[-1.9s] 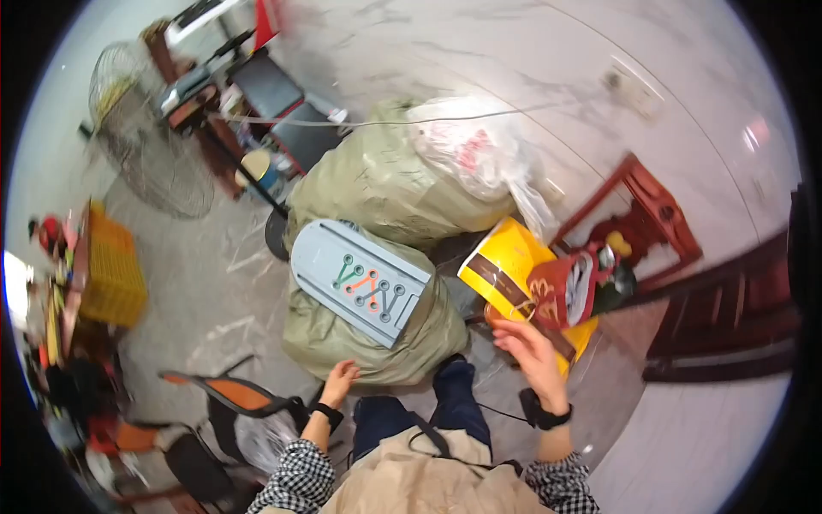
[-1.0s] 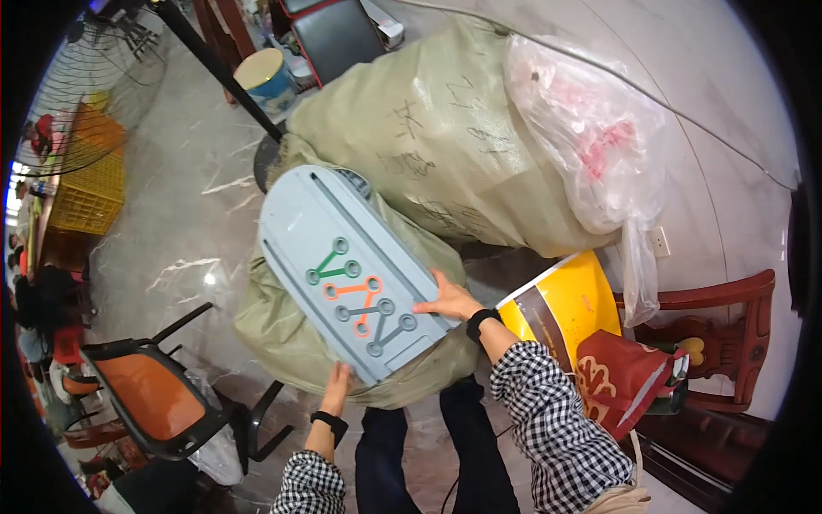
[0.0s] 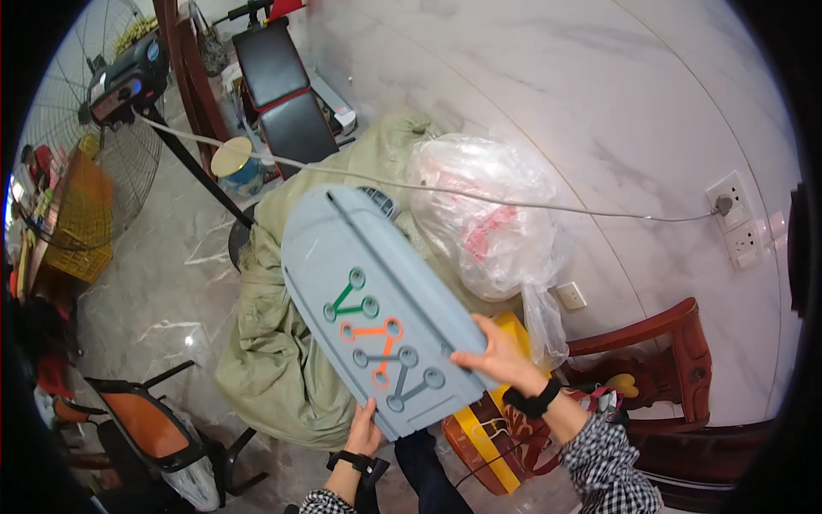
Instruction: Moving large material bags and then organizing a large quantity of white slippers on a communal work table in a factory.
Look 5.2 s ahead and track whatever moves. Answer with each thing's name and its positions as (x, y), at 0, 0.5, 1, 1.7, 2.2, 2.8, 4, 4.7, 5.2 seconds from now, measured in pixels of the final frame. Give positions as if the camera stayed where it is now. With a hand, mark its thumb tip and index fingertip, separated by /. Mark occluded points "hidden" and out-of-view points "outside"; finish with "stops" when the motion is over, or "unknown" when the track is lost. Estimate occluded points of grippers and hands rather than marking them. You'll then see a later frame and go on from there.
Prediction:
light blue plastic exercise board: (379, 315) (487, 193) (464, 203) (404, 218) stops
large green woven sack: (283, 373) (283, 373) (283, 373) (283, 373) (264, 369) (271, 370) (238, 401) (244, 452) (224, 510)
left hand: (372, 401)/(373, 388) (460, 279)/(440, 261) (465, 267)/(421, 251) (315, 387)/(298, 372) (263, 455)/(264, 450) (308, 399)/(310, 402) (298, 467)/(290, 465) (215, 485)/(225, 473) outside
right hand: (455, 357)/(472, 318) (561, 217)/(563, 202) (520, 256)/(521, 232) (356, 390)/(350, 377) (333, 387)/(333, 386) (392, 455)/(390, 452) (357, 440)/(351, 434) (461, 504)/(477, 489) outside/(445, 510)

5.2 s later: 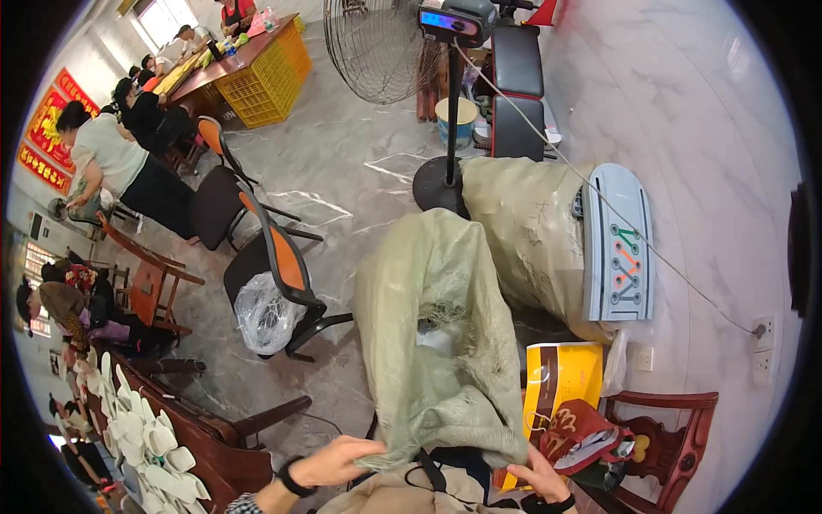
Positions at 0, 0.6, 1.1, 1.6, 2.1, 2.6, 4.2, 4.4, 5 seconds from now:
large green woven sack: (437, 328) (398, 319) (339, 324) (391, 250) (378, 249) (391, 222) (436, 223) (413, 231) (424, 227)
left hand: (371, 463)/(388, 452) (392, 479)/(415, 465) (278, 408)/(285, 400) (275, 390)/(267, 361) (317, 425)/(313, 414) (360, 331)/(360, 330) (394, 266)/(394, 261) (357, 311)/(356, 304) (357, 405)/(358, 404)
right hand: (508, 464)/(511, 437) (450, 306)/(451, 309) (447, 341)/(447, 337) (465, 205)/(453, 208) (405, 206)/(416, 214) (434, 168)/(425, 176) (538, 188)/(538, 186) (523, 181)/(528, 186) (497, 214)/(504, 198)

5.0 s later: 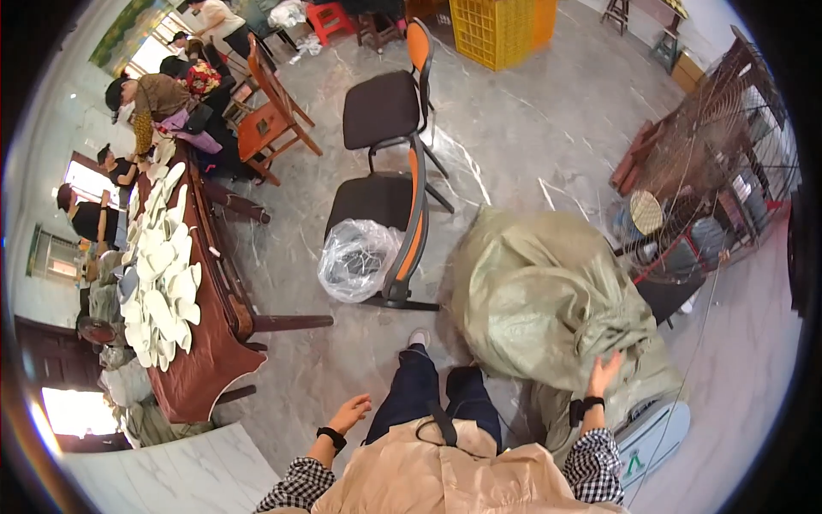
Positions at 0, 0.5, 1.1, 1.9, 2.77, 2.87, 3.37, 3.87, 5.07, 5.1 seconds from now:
large green woven sack: (539, 296) (541, 291) (541, 291) (541, 291) (541, 291) (541, 291) (532, 297) (538, 288) (544, 237) (544, 237)
black chair with orange mesh back: (385, 229) (385, 229) (385, 229) (379, 226) (330, 284) (344, 281) (347, 269) stops
left hand: (367, 403)/(367, 396) (323, 396)/(328, 391) (341, 350)/(346, 343) (370, 298)/(375, 302) (308, 364)/(308, 362) (289, 365)/(294, 366) (288, 285)/(283, 281) (363, 253)/(363, 230) (515, 31)/(528, 34) (521, 31)/(535, 34)
right hand: (595, 356)/(611, 347) (530, 415)/(536, 409) (465, 445)/(469, 440) (388, 210)/(418, 199) (460, 301)/(468, 291) (521, 310)/(536, 300) (581, 344)/(606, 333) (574, 359)/(570, 352) (487, 229)/(492, 236) (481, 233)/(485, 239)

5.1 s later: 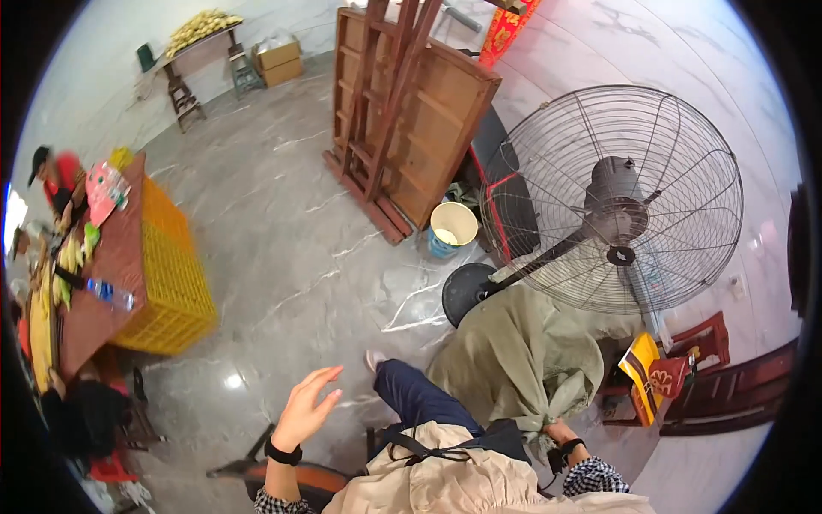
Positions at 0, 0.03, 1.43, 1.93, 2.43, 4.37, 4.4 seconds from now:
large green woven sack: (514, 366) (509, 364) (366, 321) (372, 306) (370, 223) (357, 242) (360, 256)
left hand: (341, 393)/(342, 369) (335, 378)/(338, 354) (318, 279)/(350, 282) (332, 217)/(334, 222) (322, 161)/(325, 165) (298, 223)/(300, 224) (300, 224)/(302, 225)
right hand: (542, 430)/(538, 423) (541, 434)/(537, 428) (278, 301)/(294, 302) (305, 249)/(318, 255) (277, 170)/(295, 171) (411, 221)/(411, 225) (424, 222)/(422, 225)

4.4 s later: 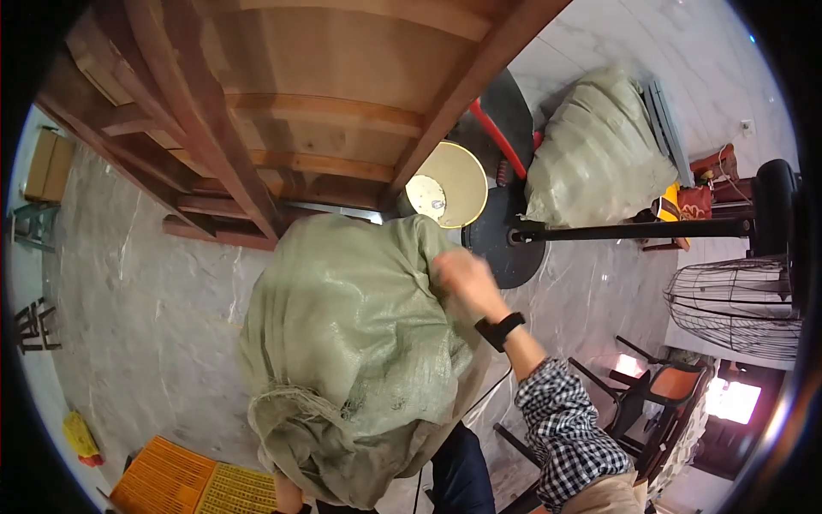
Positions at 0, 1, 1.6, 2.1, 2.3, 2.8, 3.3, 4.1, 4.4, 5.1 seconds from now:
large green woven sack: (363, 351) (364, 337) (362, 339) (363, 341) (360, 352) (434, 384) (418, 265) (404, 265) (387, 260) (388, 251)
blue bucket with cream interior: (446, 186) (540, 300) (530, 340) (537, 342) stops
left hand: (305, 461)/(297, 444) (311, 443)/(315, 432) (295, 451)/(302, 441) (306, 458)/(300, 446) (320, 473)/(312, 460) (413, 506)/(404, 490) (479, 396)/(474, 378) (434, 315)/(422, 260) (366, 310)/(367, 289) (324, 315)/(330, 280)
right hand: (436, 268)/(431, 267) (531, 347)/(530, 340) (527, 348)/(513, 353) (414, 283)/(422, 270) (463, 331)/(453, 315) (636, 407)/(625, 377) (525, 323)/(526, 290) (486, 280)/(488, 260) (393, 291)/(384, 276) (467, 468)/(467, 454)

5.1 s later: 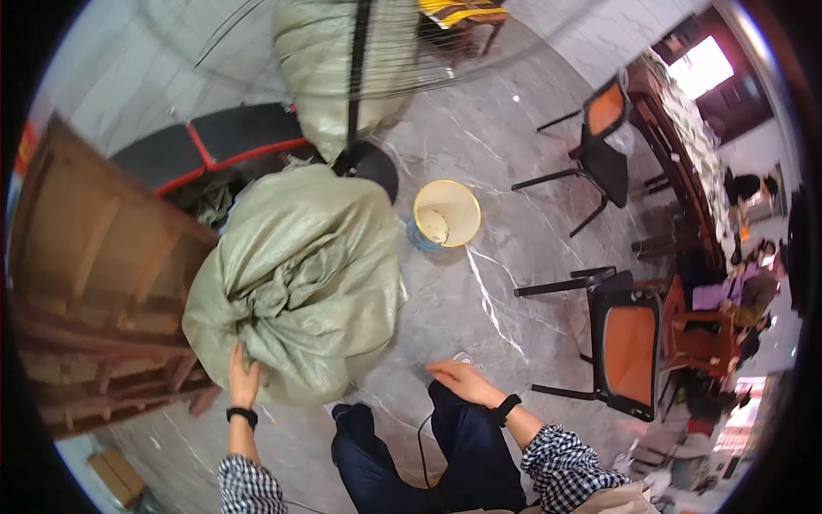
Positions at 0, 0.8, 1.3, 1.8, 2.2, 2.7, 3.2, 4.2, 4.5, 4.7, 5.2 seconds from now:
black chair with orange mesh back: (601, 148) (601, 148) (601, 148) (601, 148) (601, 148) (601, 148) (591, 141) (543, 128) (542, 117) (540, 116) (527, 116)
blue bucket with cream interior: (444, 216) (444, 216) (446, 213) (602, 197) (676, 199) (686, 206) (656, 198) (630, 162) (623, 161) (618, 164) hidden
left hand: (249, 369)/(235, 349) (431, 267)/(424, 277) (419, 255)/(420, 257) (553, 210)/(546, 219) (630, 193)/(622, 193) (616, 96)/(619, 76) (581, 89)/(566, 83) (552, 63)/(547, 65) (552, 47)/(547, 47) (549, 34)/(545, 35) (533, 23)/(525, 24)
right hand: (436, 376)/(427, 365) (642, 314)/(652, 297) (630, 314)/(636, 306) (629, 257)/(636, 258) (651, 231)/(645, 244) (657, 233)/(653, 230) (637, 230)/(631, 230) (621, 195)/(615, 196) (610, 187)/(606, 188) (604, 186)/(599, 186) (586, 183)/(581, 184)

